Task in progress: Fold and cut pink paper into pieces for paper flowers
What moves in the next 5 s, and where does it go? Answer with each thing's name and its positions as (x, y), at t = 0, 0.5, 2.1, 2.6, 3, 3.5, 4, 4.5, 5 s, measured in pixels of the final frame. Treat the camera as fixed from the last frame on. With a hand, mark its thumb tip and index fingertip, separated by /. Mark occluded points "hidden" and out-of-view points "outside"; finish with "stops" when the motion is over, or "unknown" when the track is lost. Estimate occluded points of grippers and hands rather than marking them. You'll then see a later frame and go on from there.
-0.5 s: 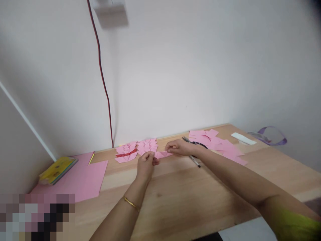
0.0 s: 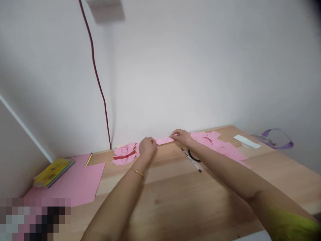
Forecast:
rectangular pink paper sheet: (88, 183) (88, 183) (90, 178) (83, 173) (153, 163) (158, 178) (143, 165) (142, 161) (140, 162)
black scissors: (192, 155) (192, 155) hidden (205, 148) stops
white pen with black ends: (192, 161) (192, 161) hidden hidden (200, 158) stops
left hand: (153, 143)/(154, 146) (152, 140)/(153, 140) (99, 184)/(94, 188) (86, 172)/(88, 181) (140, 160)/(147, 157) (154, 178)/(156, 172) (138, 163)/(142, 155) (138, 164)/(144, 155) (147, 168)/(142, 158)

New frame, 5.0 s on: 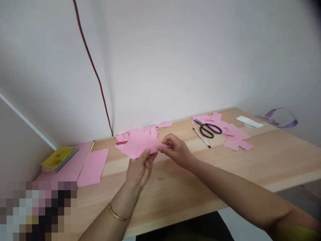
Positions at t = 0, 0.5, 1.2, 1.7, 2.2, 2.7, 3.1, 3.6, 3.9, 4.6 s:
rectangular pink paper sheet: (141, 143) (141, 144) (146, 146) (147, 145) (150, 144) (151, 142) (153, 141) (155, 167) (153, 168) (150, 160)
left hand: (149, 149)/(144, 140) (148, 148)/(145, 144) (153, 151)/(150, 146) (154, 152)/(151, 147) (154, 151)/(152, 150) (152, 150)/(150, 156) (140, 146)/(144, 146) (158, 161)/(155, 149) (156, 159)/(154, 161) (149, 154)/(146, 155)
right hand: (160, 149)/(163, 146) (159, 148)/(161, 152) (160, 146)/(161, 149) (161, 146)/(164, 150) (163, 143)/(165, 148) (164, 141)/(166, 146) (165, 141)/(167, 146) (162, 159)/(164, 163) (162, 159)/(163, 161) (164, 152)/(166, 150)

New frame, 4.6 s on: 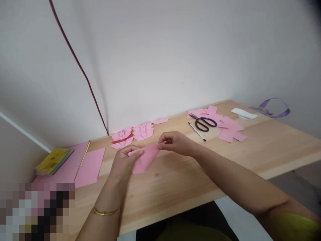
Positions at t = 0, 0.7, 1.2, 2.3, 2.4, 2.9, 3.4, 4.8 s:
rectangular pink paper sheet: (145, 157) (144, 156) (145, 159) (149, 154) (149, 153) (152, 154) (152, 155) (153, 161)
left hand: (144, 151)/(141, 153) (142, 150)/(138, 151) (145, 151)/(143, 152) (164, 168)/(167, 163) (167, 174)/(166, 161) (174, 197)/(164, 161) (177, 196)/(166, 161) (147, 168)/(143, 163)
right hand: (159, 148)/(161, 147) (160, 142)/(162, 144) (162, 146)/(162, 145) (161, 152)/(164, 153) (161, 152)/(164, 152) (167, 153)/(162, 148) (177, 165)/(168, 162) (185, 165)/(178, 165)

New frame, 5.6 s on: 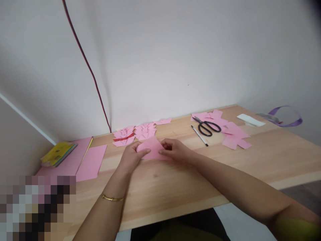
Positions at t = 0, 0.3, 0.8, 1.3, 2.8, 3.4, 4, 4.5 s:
rectangular pink paper sheet: (152, 149) (152, 142) (146, 138) (146, 141) (162, 151) (162, 152) (163, 152) (165, 150)
left hand: (149, 149)/(147, 145) (149, 146)/(149, 141) (148, 143)/(146, 139) (148, 144)/(145, 137) (154, 159)/(149, 164) (155, 159)/(149, 164) (154, 160)/(150, 164) (155, 161)/(166, 158)
right hand: (160, 152)/(160, 148) (160, 147)/(165, 148) (160, 149)/(165, 151) (161, 150)/(165, 148) (171, 155)/(176, 156) stops

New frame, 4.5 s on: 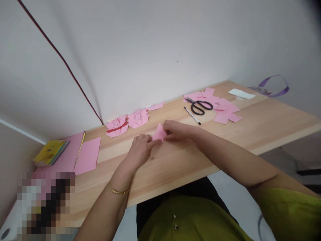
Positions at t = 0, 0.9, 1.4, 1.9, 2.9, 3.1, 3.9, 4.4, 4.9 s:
rectangular pink paper sheet: (159, 135) (159, 135) (157, 137) (158, 137) (153, 141) (152, 141) (141, 139) (150, 142) (151, 144)
black scissors: (198, 105) (198, 105) (198, 105) (198, 105) (193, 106) (190, 110) (157, 150) (174, 135) (167, 131)
left hand: (150, 146)/(161, 142) (151, 148)/(157, 149) (146, 151)/(154, 152) (149, 149)/(151, 153) (153, 148)/(153, 144) (153, 147)/(152, 144) (157, 148)/(163, 151) (152, 144)/(148, 134) (150, 143)/(149, 146)
right hand: (166, 139)/(170, 136) (167, 134)/(163, 128) (163, 142)/(158, 130) (173, 135)/(162, 128) (192, 107)/(196, 108) unknown

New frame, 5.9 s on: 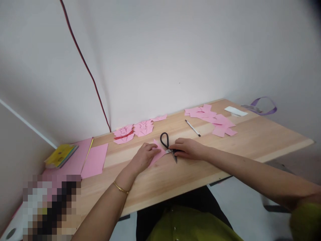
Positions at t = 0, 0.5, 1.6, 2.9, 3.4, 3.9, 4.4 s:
black scissors: (169, 147) (167, 148) (167, 152) (164, 154) (164, 155) (161, 156) (158, 158)
left hand: (156, 153)/(163, 151) (155, 153)/(162, 151) (152, 156)/(157, 152) (153, 157)/(157, 153) (153, 157)/(159, 154) (153, 157)/(155, 156) (152, 157)/(152, 157)
right hand: (175, 154)/(169, 148) (174, 157)/(168, 151) (174, 161)/(167, 155) (173, 162)/(166, 158) (172, 163)/(165, 160) (169, 165)/(162, 162) (167, 168)/(159, 163)

